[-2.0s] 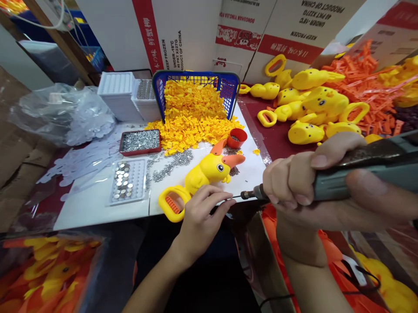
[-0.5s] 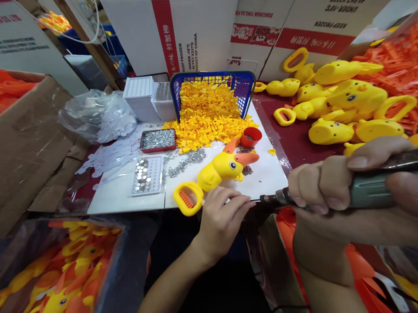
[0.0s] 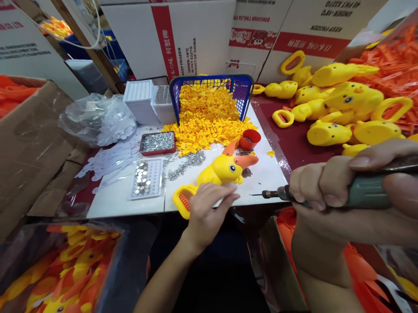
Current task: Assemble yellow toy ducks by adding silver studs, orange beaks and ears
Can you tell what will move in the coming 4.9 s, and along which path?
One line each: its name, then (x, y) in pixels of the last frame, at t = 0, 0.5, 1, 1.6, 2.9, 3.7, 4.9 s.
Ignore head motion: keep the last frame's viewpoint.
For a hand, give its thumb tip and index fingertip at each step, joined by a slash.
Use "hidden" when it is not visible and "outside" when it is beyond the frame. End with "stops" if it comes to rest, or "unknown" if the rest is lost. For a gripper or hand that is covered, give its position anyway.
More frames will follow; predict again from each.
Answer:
grey-green electric screwdriver: (362, 189) (360, 103) (347, 105) (335, 104) hidden (367, 93) (347, 106)
yellow toy duck with orange beak: (214, 174) (221, 178) (222, 179) (221, 178) (222, 182) (222, 179) (221, 178)
left hand: (236, 191)/(238, 186) (234, 158)/(238, 161) (236, 158)/(239, 162) (237, 158)/(239, 163) (235, 160)/(236, 164) (236, 159)/(236, 166) (238, 163)/(237, 161)
right hand: (373, 172)/(360, 167) (294, 114)/(299, 121) (287, 109)/(289, 123) (281, 110)/(285, 123) unknown

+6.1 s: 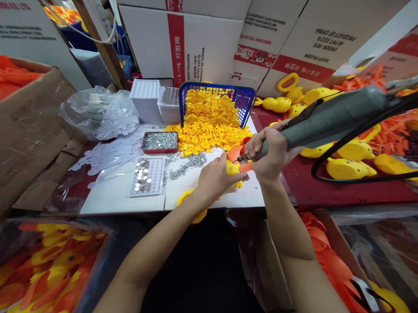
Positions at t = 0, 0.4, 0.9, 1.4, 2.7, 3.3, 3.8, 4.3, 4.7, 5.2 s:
grey-green electric screwdriver: (320, 123) (311, 118) (303, 110) (371, 155) (383, 169) (390, 170) (402, 205) (406, 212) (398, 210) (390, 211)
yellow toy duck with orange beak: (221, 183) (218, 182) (218, 182) (206, 178) (215, 175) stops
left hand: (245, 175)/(228, 160) (242, 174)/(224, 150) (242, 171)/(225, 154) (222, 179)/(219, 152) (185, 167)/(191, 173) (218, 179)/(221, 177) (250, 207)/(245, 200) (250, 207)/(247, 201) (248, 205)/(246, 200) (249, 209)/(247, 202)
right hand: (266, 123)/(269, 137) (262, 127)/(266, 129) (264, 115)/(263, 126) (377, 138)/(357, 140) (355, 156)/(344, 156) (369, 155)/(351, 158) unknown

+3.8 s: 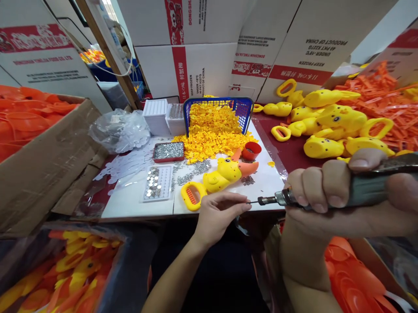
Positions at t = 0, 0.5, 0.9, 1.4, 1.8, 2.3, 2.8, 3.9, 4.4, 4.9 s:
grey-green electric screwdriver: (362, 187) (368, 193) (362, 192) (355, 193) (347, 192) (344, 192) (332, 172) (319, 129) (295, 124) (322, 126)
left hand: (251, 206)/(247, 200) (250, 206)/(247, 200) (248, 204)/(246, 199) (250, 208)/(247, 201) (247, 205)/(244, 199) (249, 206)/(249, 202) (241, 195)/(229, 163) (234, 189)/(237, 167) (232, 190)/(228, 166) (232, 188)/(228, 165)
right hand: (416, 178)/(366, 172) (416, 184)/(367, 174) (400, 178)/(363, 173) (397, 182)/(361, 173) (395, 182)/(360, 176) (388, 182)/(352, 175) (327, 160)/(327, 156) (274, 139)/(277, 145) (254, 135)/(260, 141) (280, 133)/(279, 138)

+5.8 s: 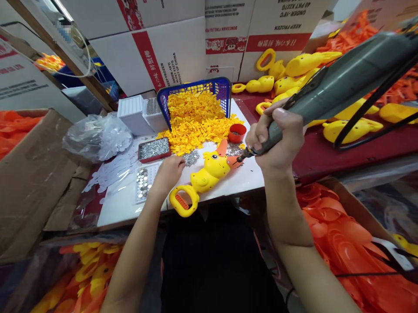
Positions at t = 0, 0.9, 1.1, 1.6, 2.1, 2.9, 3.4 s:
grey-green electric screwdriver: (327, 91) (324, 132) (320, 134) (304, 142) (291, 141) (330, 120) (306, 73)
left hand: (184, 163)/(186, 168) (228, 183)/(229, 181) (231, 187)/(234, 185) (227, 188)/(234, 194) (223, 185)/(228, 194) (225, 185)/(235, 188) (225, 174)/(217, 157)

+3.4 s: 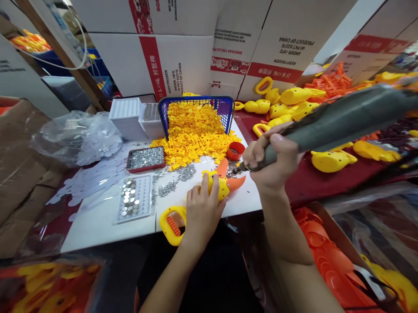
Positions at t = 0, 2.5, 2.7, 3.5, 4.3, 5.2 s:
yellow toy duck with orange beak: (206, 193) (142, 293) (97, 296) outside outside (140, 269)
white plastic strip with round end: hidden hidden hidden hidden (75, 257) (183, 219)
right hand: (272, 136)/(273, 138) (180, 234)/(181, 255) (170, 238)/(178, 265) (88, 234)/(100, 233) (93, 249)/(102, 247) (152, 233)/(148, 234)

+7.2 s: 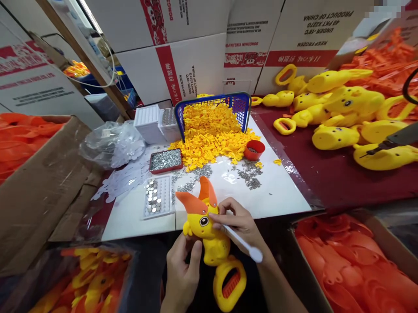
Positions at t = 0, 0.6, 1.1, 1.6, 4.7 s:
yellow toy duck with orange beak: (210, 237) (203, 233) (204, 227) (204, 226) hidden
white plastic strip with round end: (242, 241) (226, 241) (215, 245) (203, 250) hidden
yellow duck body without beak: (304, 118) (304, 118) (304, 118) (304, 118) (171, 278)
left hand: (197, 239)/(201, 238) (180, 215)/(185, 236) (180, 213)/(188, 232) (182, 210)/(187, 231) (130, 253)/(153, 243)
right hand: (214, 226)/(207, 215) (214, 227)/(208, 230) (213, 215)/(208, 218) (208, 218)/(212, 201) (165, 211)/(161, 217)

